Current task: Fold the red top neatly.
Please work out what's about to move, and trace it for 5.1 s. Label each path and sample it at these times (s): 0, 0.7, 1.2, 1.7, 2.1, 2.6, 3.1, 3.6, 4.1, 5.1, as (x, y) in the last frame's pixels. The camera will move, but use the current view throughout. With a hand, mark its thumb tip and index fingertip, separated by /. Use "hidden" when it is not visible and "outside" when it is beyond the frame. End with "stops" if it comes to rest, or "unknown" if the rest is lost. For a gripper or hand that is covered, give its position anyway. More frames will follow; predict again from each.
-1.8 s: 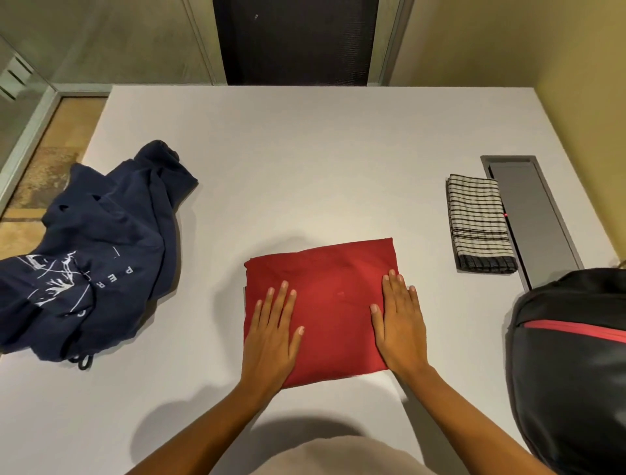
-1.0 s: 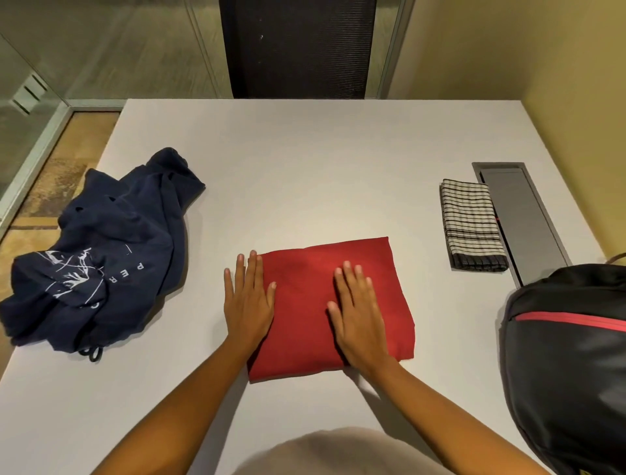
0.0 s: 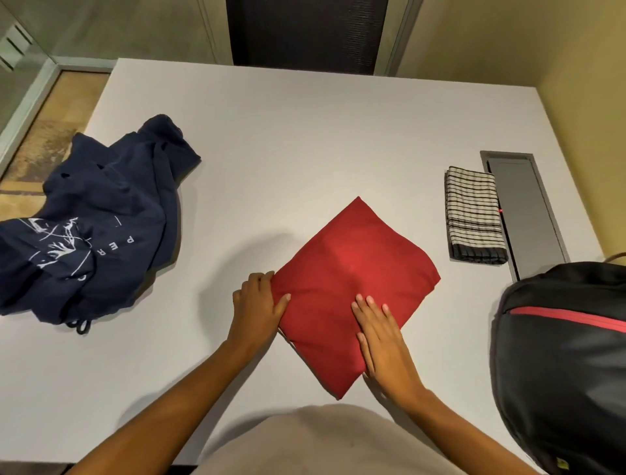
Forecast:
red top: (349, 290) (342, 307) (364, 303) (368, 294) (365, 279) (366, 272) (364, 271) (367, 272) (363, 268) (358, 269)
left hand: (286, 291)/(272, 273) (278, 324)/(265, 307) (300, 271)/(267, 253) (329, 263)/(310, 251) (324, 229)/(320, 233) (327, 210)/(325, 221) (347, 228)/(346, 217) (347, 228)/(345, 208) (309, 265)/(302, 254) (326, 251)/(327, 223)
right hand: (364, 332)/(357, 303) (377, 363)/(358, 354) (416, 317)/(416, 311) (409, 277)/(429, 268) (409, 248)/(415, 259) (421, 250)/(414, 245) (366, 250)/(375, 231) (369, 239)/(374, 236) (346, 226)/(352, 228) (353, 271)/(356, 243)

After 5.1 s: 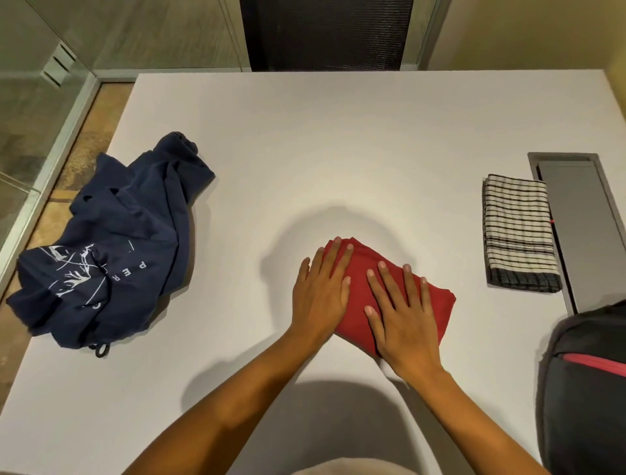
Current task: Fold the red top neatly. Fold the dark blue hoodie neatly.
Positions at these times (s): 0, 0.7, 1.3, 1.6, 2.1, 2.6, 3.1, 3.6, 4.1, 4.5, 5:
red top: (377, 299) (373, 301) (374, 298) (373, 298) (371, 300) (366, 320) (373, 308) (519, 212) (529, 224) (530, 230) (523, 208)
left hand: (342, 277)/(343, 245) (350, 286)/(350, 257) (356, 239)/(343, 247) (333, 237)/(336, 232) (344, 266)/(336, 238) (335, 315)/(312, 277) (341, 305)/(318, 266) (345, 303)/(336, 273) (349, 304)/(339, 273) (351, 303)/(341, 272) (326, 313)/(334, 306)
right hand: (372, 302)/(375, 269) (368, 306)/(377, 269) (369, 298)/(385, 265) (373, 295)/(386, 264) (382, 285)/(397, 272) (369, 295)/(393, 304) (381, 277)/(397, 283) (578, 191)/(577, 209) (512, 207)/(521, 180) (504, 219)/(521, 186) (452, 261)/(463, 234)

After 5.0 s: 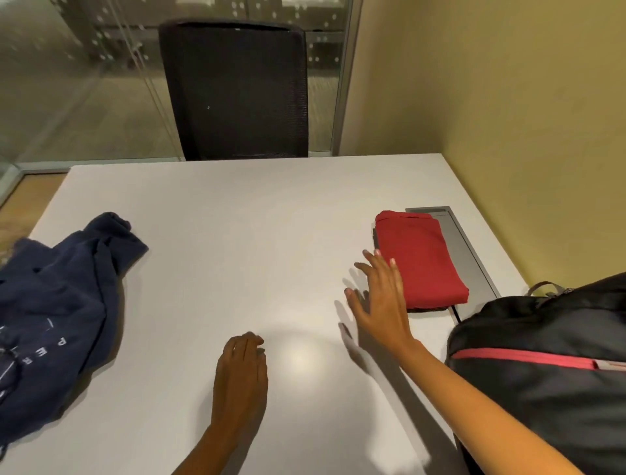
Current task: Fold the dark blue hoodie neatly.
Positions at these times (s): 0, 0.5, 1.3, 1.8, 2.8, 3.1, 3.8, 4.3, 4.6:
dark blue hoodie: (59, 318) (59, 318) (59, 318) (95, 326) (132, 348) (151, 347) (167, 344) (186, 342) (216, 327)
left hand: (254, 359)/(262, 351) outside/(145, 459) (48, 403)/outside outside (53, 447)/(78, 441) outside (15, 390)/(30, 362) (37, 399)/(36, 378) (95, 402)/(83, 378)
right hand: (348, 290)/(354, 269) (239, 420)/(240, 388) (119, 385)/(130, 348) (74, 396)/(82, 385) (95, 371)/(109, 346) (99, 333)/(105, 327) (24, 416)/(49, 349) (235, 349)/(219, 332) (348, 382)/(338, 358)

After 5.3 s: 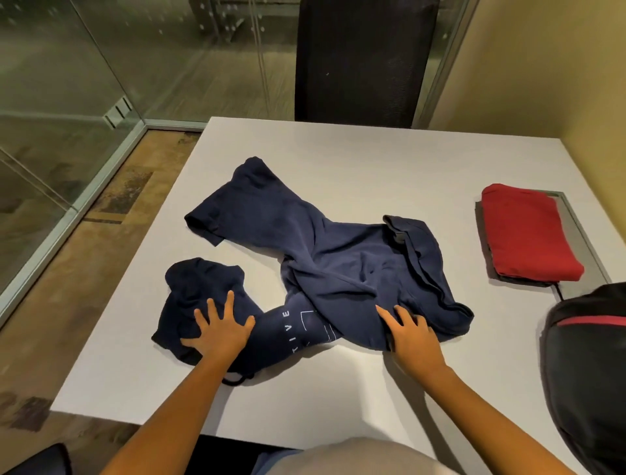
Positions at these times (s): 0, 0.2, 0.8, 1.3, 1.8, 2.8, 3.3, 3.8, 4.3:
dark blue hoodie: (323, 274) (326, 280) (323, 273) (311, 230) (298, 211) (320, 252) (318, 266) (317, 266) (316, 260)
left hand: (253, 314)/(228, 291) (241, 316)/(219, 301) (308, 244)/(288, 226) (268, 200)/(254, 183) (269, 207)/(270, 213) (278, 279)/(283, 279) (296, 299)/(298, 303) (224, 257)/(230, 262) (240, 221)/(233, 227)
right hand: (395, 339)/(379, 304) (396, 329)/(385, 305) (373, 255)/(374, 237) (352, 204)/(357, 187) (372, 212)/(361, 204) (431, 355)/(415, 337) (400, 339)/(395, 320) (281, 284)/(287, 272) (276, 303)/(270, 291)

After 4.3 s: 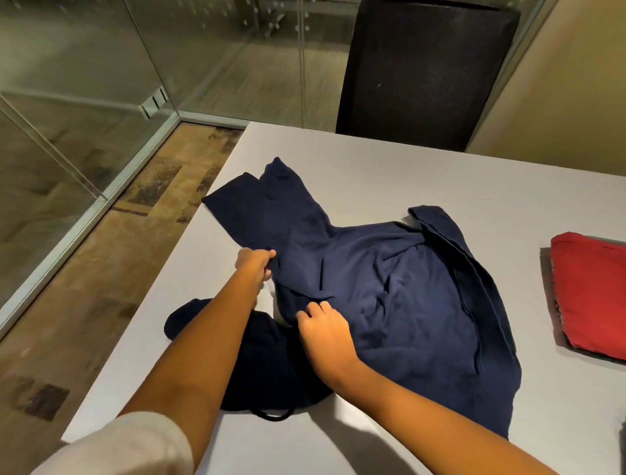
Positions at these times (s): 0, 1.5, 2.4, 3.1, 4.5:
dark blue hoodie: (357, 304) (363, 329) (359, 328) (353, 333) (346, 345)
left hand: (276, 247)/(267, 251) (185, 394)/(180, 385) (229, 368)/(207, 374) (142, 412)/(144, 400) (223, 358)/(209, 342)
right hand: (311, 352)/(306, 340) (382, 399)/(380, 355) (347, 402)/(328, 364) (366, 393)/(355, 367) (331, 336)/(316, 320)

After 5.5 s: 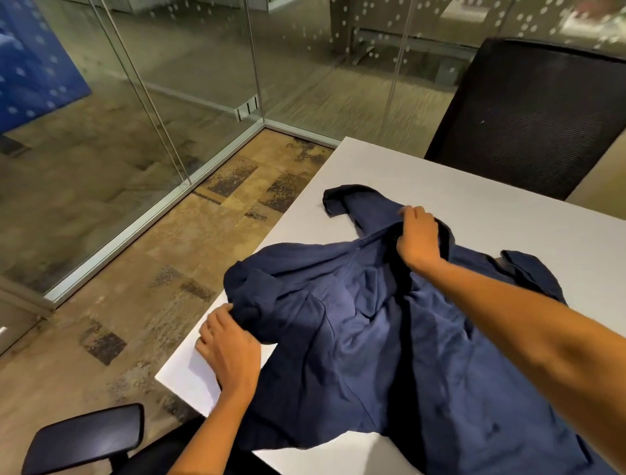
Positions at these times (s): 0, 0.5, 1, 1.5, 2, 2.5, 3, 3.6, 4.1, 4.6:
dark blue hoodie: (401, 338) (404, 326) (407, 330) (407, 330) (413, 343) (424, 355) (433, 377) (436, 362) (423, 306) (430, 250)
left hand: (236, 341)/(232, 315) (303, 275)/(286, 270) (295, 243)/(276, 235) (308, 297)/(302, 278) (305, 354)/(288, 331) (294, 441)/(288, 404) (298, 469)/(289, 460) (366, 360)/(363, 325) (376, 289)/(364, 268) (391, 238)/(378, 224)
right hand: (411, 234)/(405, 218) (394, 318)/(394, 295) (420, 351)/(426, 323) (422, 352)/(427, 324) (444, 404)/(449, 374) (475, 436)/(482, 408) (498, 462)/(492, 434) (516, 399)/(518, 367) (501, 322)/(508, 299) (499, 261)/(503, 246)

